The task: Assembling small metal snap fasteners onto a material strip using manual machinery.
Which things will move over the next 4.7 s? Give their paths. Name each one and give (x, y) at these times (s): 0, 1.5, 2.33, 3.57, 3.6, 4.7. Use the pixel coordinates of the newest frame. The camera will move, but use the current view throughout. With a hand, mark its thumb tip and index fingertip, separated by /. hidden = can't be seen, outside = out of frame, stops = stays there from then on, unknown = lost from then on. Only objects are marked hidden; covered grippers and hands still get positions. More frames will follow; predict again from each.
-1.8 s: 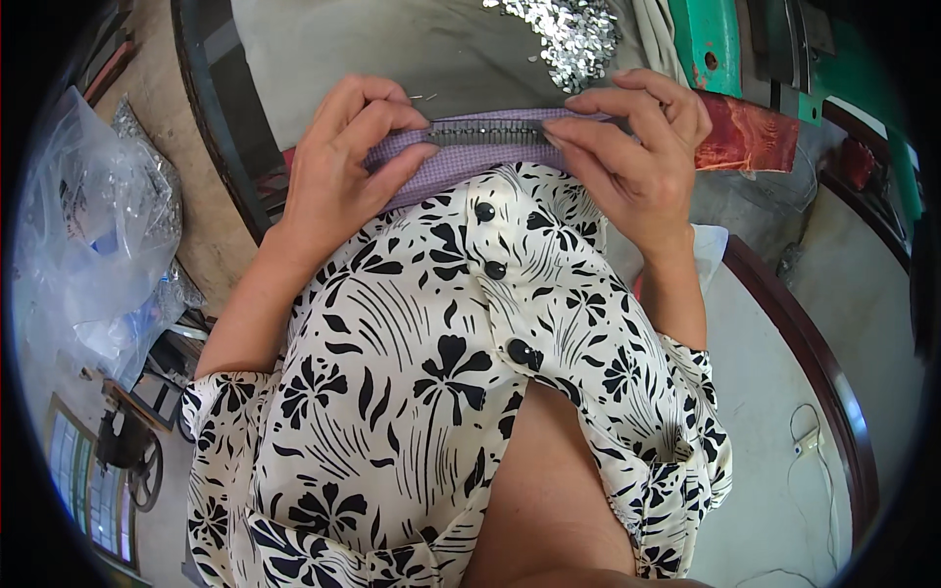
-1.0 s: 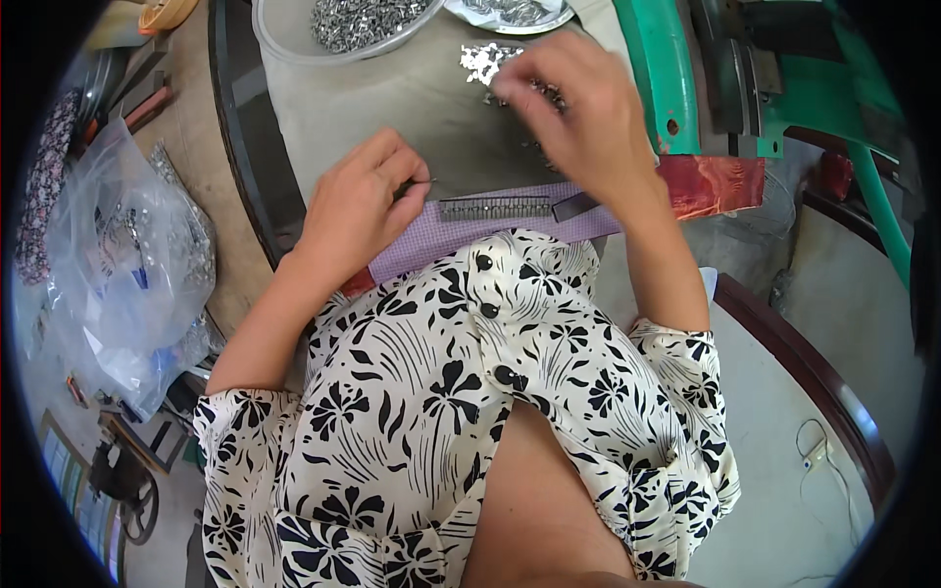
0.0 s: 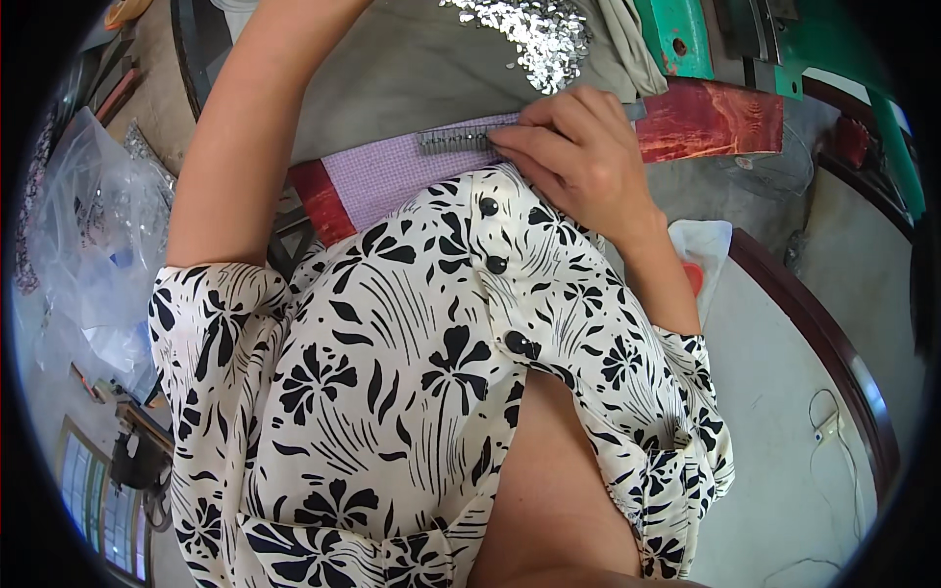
slotted gray metal jig bar: (473, 138) (459, 121) (456, 113) (436, 128) (440, 128) (438, 118)
left hand: outside (374, 155)/(368, 126) (416, 128)/(420, 111) (382, 162)/(371, 132) (382, 161)/(371, 132) (380, 152)/(370, 123)
right hand: (512, 155)/(509, 142) (518, 135)/(518, 108) (508, 124)/(503, 98) (514, 125)/(515, 101) (517, 118)/(517, 92) outside

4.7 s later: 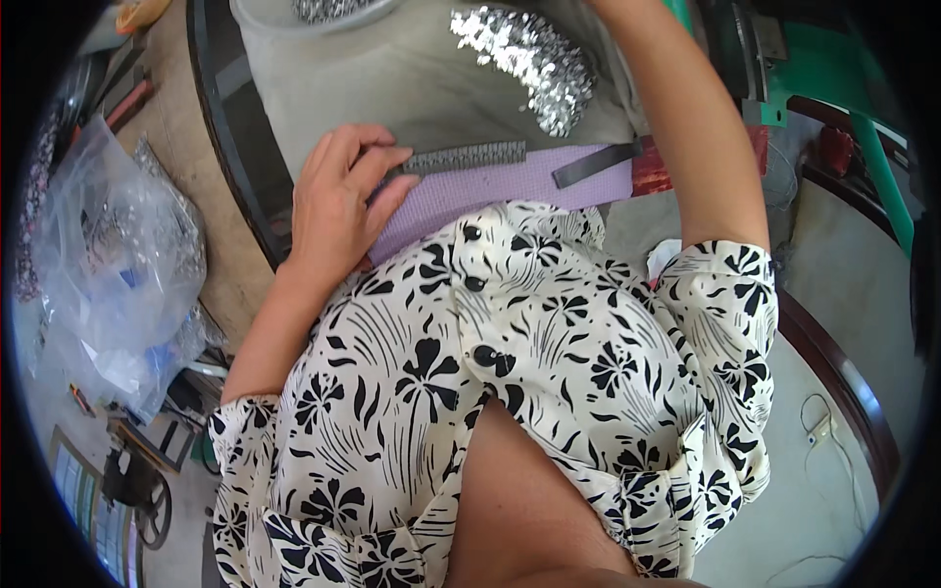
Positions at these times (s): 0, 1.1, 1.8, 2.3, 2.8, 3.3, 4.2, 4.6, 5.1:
left hand: (404, 184)/(398, 155) (409, 75)/(415, 57) outside outside outside outside (369, 97)/(376, 73) (412, 186)/(401, 154) (419, 178)/(400, 158)
right hand: outside outside outside outside outside outside (479, 51)/(489, 40) (462, 111)/(477, 100) (434, 140)/(439, 131)

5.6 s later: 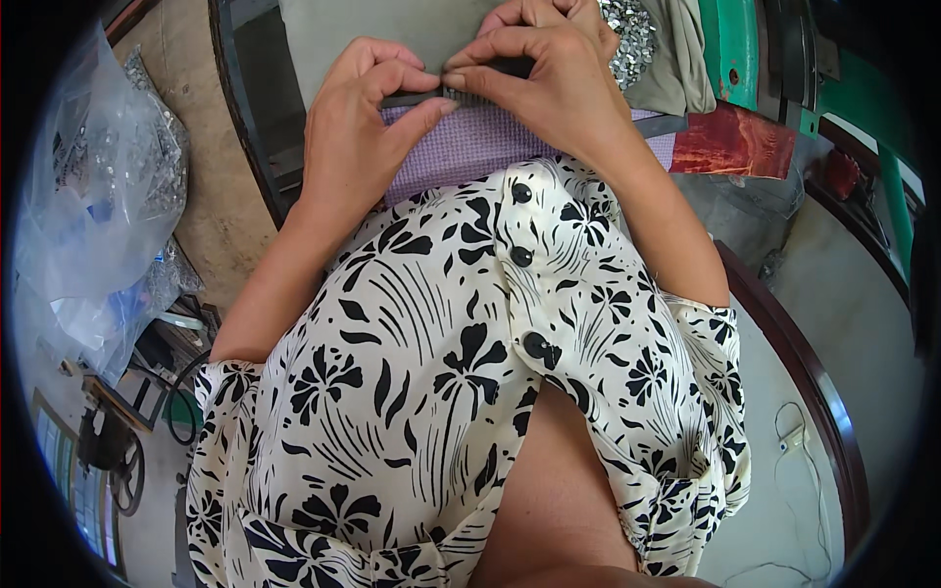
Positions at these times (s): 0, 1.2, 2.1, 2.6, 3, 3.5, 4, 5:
slotted gray metal jig bar: (473, 98) (487, 99) (489, 99) (497, 96) (496, 95) (500, 109) (501, 116) (494, 130)
left hand: (441, 107)/(421, 84) (436, 110)/(419, 86) (441, 123)/(451, 88) (426, 115)/(421, 80) (422, 113)/(420, 79) (429, 129)/(422, 100) (428, 139)/(423, 113) (438, 159)/(433, 137)
right hand: (456, 87)/(455, 65) (479, 83)/(486, 69) (474, 78)/(486, 64) (504, 82)/(509, 64) (520, 89)/(516, 71) (453, 77)/(440, 70) (442, 78)/(440, 66) (466, 80)/(470, 75)

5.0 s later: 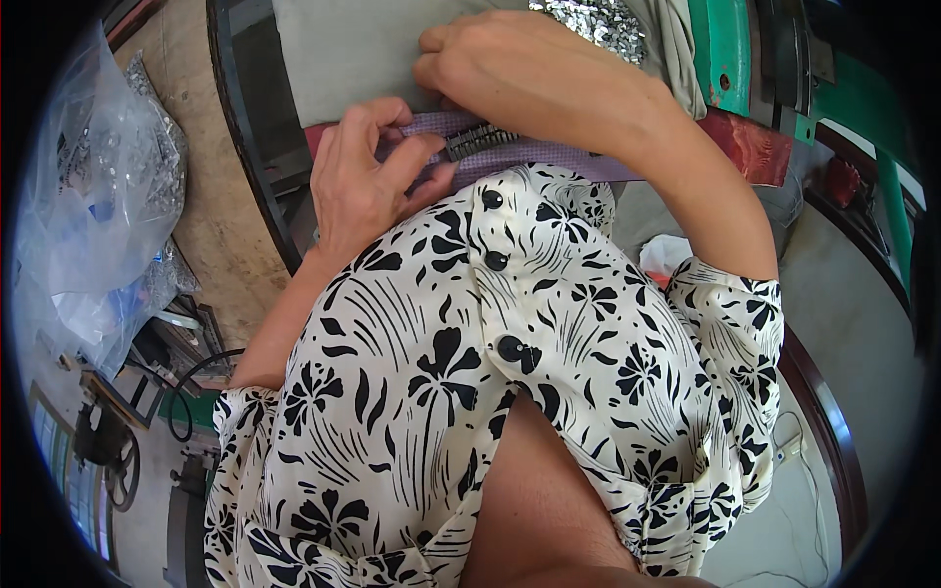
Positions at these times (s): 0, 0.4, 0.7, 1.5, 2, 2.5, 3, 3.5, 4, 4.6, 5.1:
slotted gray metal jig bar: (493, 137) (505, 123) (506, 105) (497, 103) stops
left hand: (437, 167)/(432, 143) (431, 156)/(428, 131) (418, 119)/(422, 91) (422, 75)/(422, 43) outside unknown
right hand: (464, 86)/(468, 82) (473, 63)/(470, 49) (555, 48)/(545, 36) (564, 8)/outside outside outside outside outside outside outside (535, 46)/(546, 41)

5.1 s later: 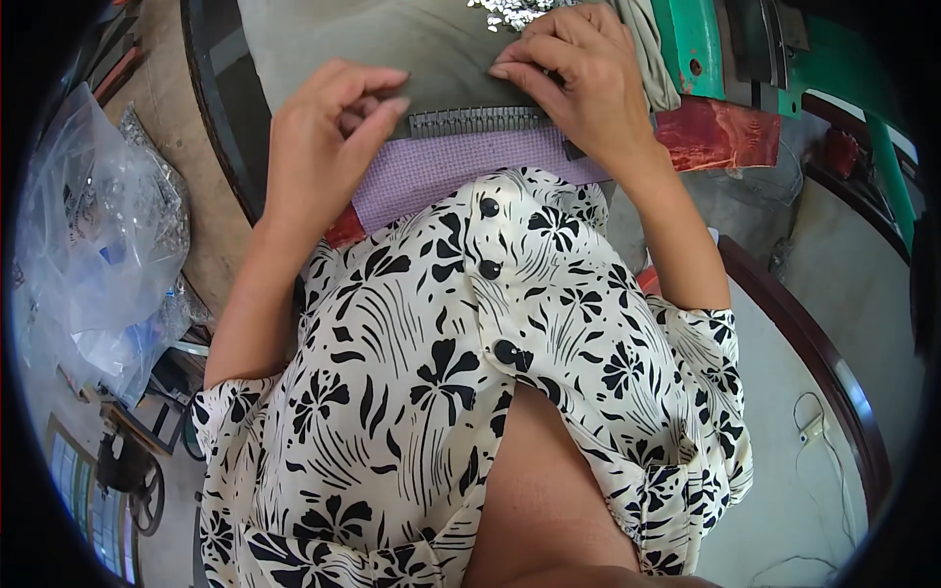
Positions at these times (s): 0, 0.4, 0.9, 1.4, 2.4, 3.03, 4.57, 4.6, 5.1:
slotted gray metal jig bar: (475, 121) (473, 121) (474, 119) (475, 120) (468, 119) (410, 125) (489, 119) stops
left hand: (393, 107)/(394, 79) (412, 145)/(398, 111) (417, 140)/(398, 111) (416, 141)/(399, 112) (398, 143)/(392, 114) (342, 151)/(329, 126) (416, 138)/(406, 106) stops
right hand: (509, 66)/(519, 60) (504, 97)/(504, 86) (505, 108)/(508, 90) (513, 112)/(516, 91) (566, 108)/(568, 94) (518, 119)/(523, 112) (543, 104)/(540, 92) (543, 105)/(539, 93) (589, 115)/(586, 96)

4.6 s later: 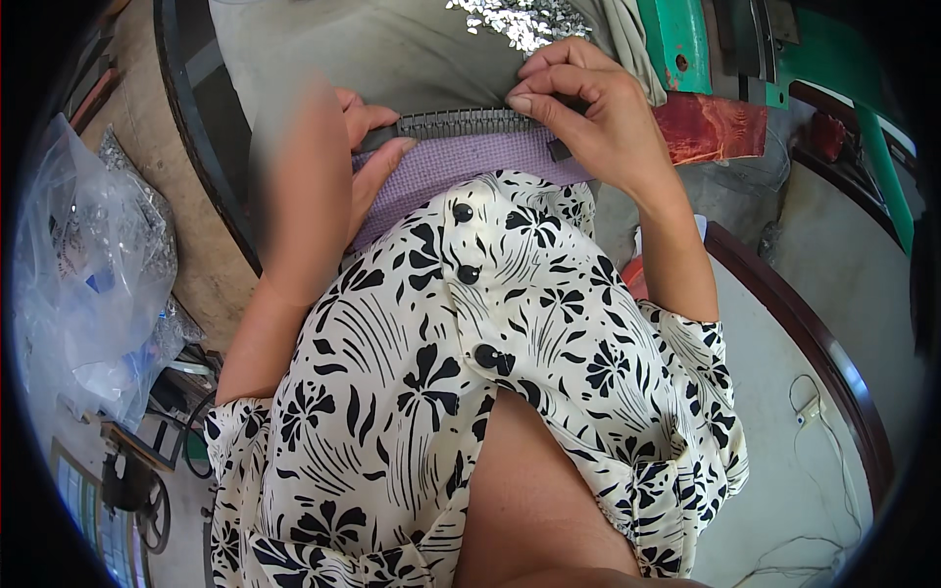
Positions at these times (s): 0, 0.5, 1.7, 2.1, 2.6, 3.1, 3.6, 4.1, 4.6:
slotted gray metal jig bar: (465, 123) (461, 124) (437, 130) (444, 122) (455, 150) (468, 132) (749, 73) (752, 111) (749, 92)
flat dark metal strip: (562, 150) (562, 150) (433, 132) (441, 133) (454, 147) (485, 128) (765, 82) (769, 124) (770, 105)
left hand: (392, 148)/(379, 116) (392, 149)/(376, 121) (377, 119)/(356, 133) (384, 134)/(360, 141) (392, 170)/(387, 141) (396, 139)/(404, 110) (726, 12)/(747, 9) (751, 44)/(758, 47) (714, 62)/(760, 71)
right hand: (520, 104)/(515, 92) (567, 111)/(563, 91) (483, 136)/(477, 109) (504, 141)/(498, 111) (518, 155)/(524, 126) (528, 150)/(534, 123) (753, 126)/(776, 124) (744, 167)/(764, 168) (729, 106)/(751, 105)

